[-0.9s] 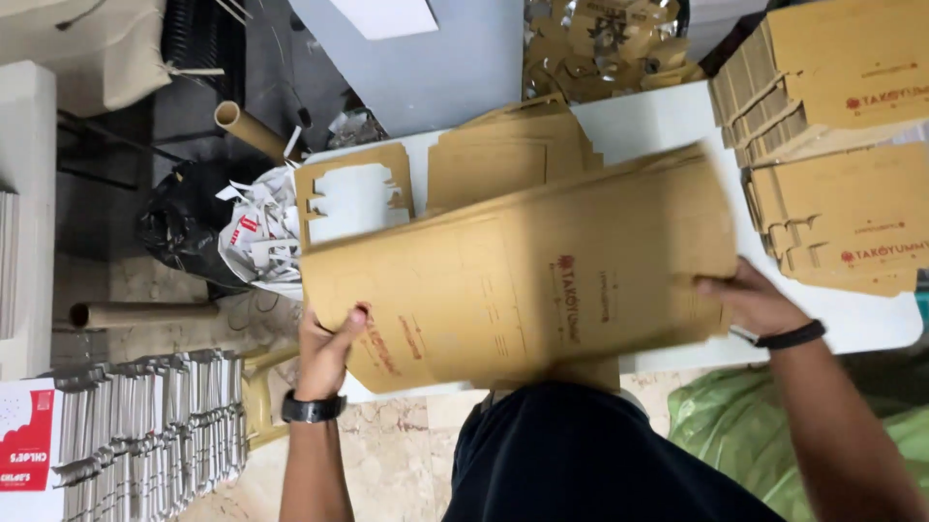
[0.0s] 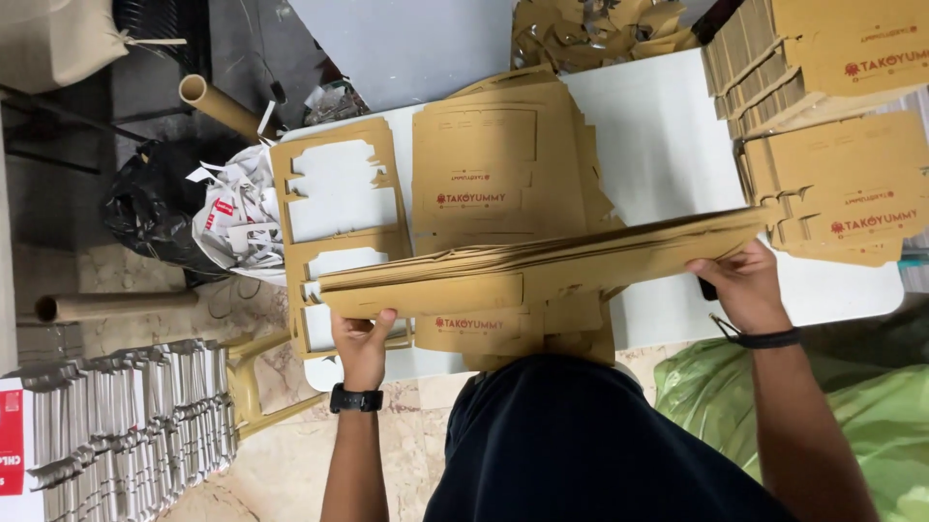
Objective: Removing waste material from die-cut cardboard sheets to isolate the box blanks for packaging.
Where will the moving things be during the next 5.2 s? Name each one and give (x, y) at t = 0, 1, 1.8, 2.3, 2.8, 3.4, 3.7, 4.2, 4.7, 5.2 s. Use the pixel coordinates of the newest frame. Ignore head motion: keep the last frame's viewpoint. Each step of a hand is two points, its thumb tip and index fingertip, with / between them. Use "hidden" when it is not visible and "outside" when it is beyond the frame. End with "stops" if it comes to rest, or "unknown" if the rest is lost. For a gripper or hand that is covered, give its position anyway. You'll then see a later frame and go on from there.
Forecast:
stack of printed brown die-cut cardboard sheets: (540, 270) (526, 275) (519, 291) stops
left hand: (393, 309)/(360, 280) (424, 308)/(376, 280) (430, 282)/(406, 296) (438, 277)/(409, 290) (433, 276)/(406, 290) (431, 276)/(406, 290) (428, 277)/(405, 290) (420, 298)/(399, 300) (420, 306)/(397, 303) (401, 316)/(395, 316)
right hand: (685, 265)/(697, 238) (679, 246)/(675, 242) (631, 240)/(647, 230) (598, 238)/(607, 207) (605, 221)/(612, 213) (623, 233)/(631, 207) (629, 247)/(633, 238) (629, 255)/(640, 246) (629, 255)/(645, 237) (621, 264)/(648, 258)

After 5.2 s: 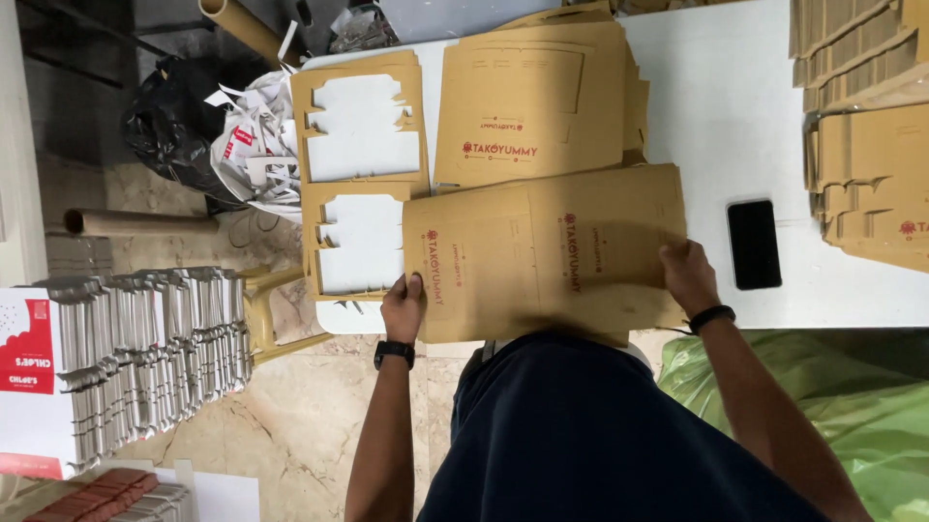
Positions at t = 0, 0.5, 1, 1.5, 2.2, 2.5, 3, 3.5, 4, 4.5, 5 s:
left hand: (417, 272)/(410, 270) (422, 275)/(415, 273) (429, 281)/(410, 274) (437, 285)/(412, 274) stops
right hand: (655, 244)/(685, 241) (693, 245)/(695, 238) (674, 248)/(688, 242) (677, 252)/(692, 247) (676, 213)/(689, 200) (653, 200)/(672, 195) (670, 195)/(683, 189) (674, 199)/(687, 191) (677, 229)/(697, 204) (670, 255)/(687, 239) (663, 265)/(679, 245)

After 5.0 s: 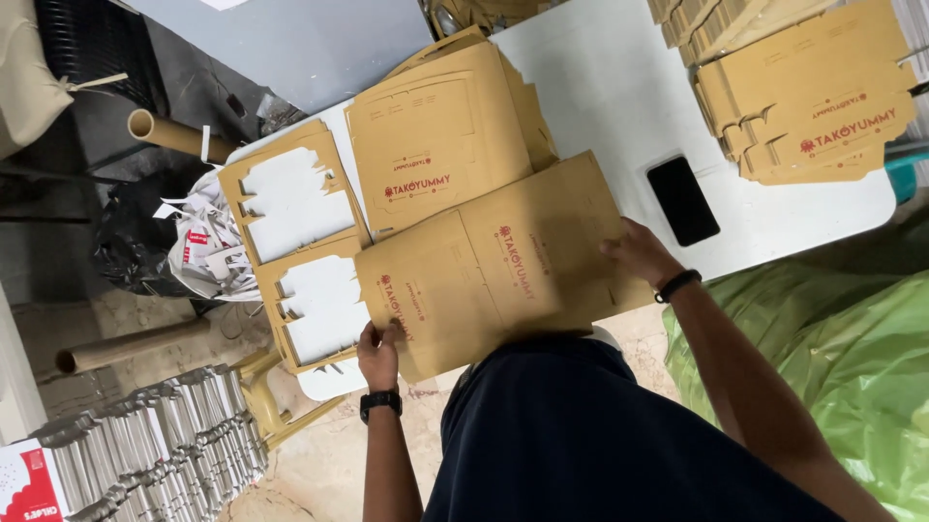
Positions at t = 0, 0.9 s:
right hand: (595, 244)/(609, 220) (601, 263)/(604, 241)

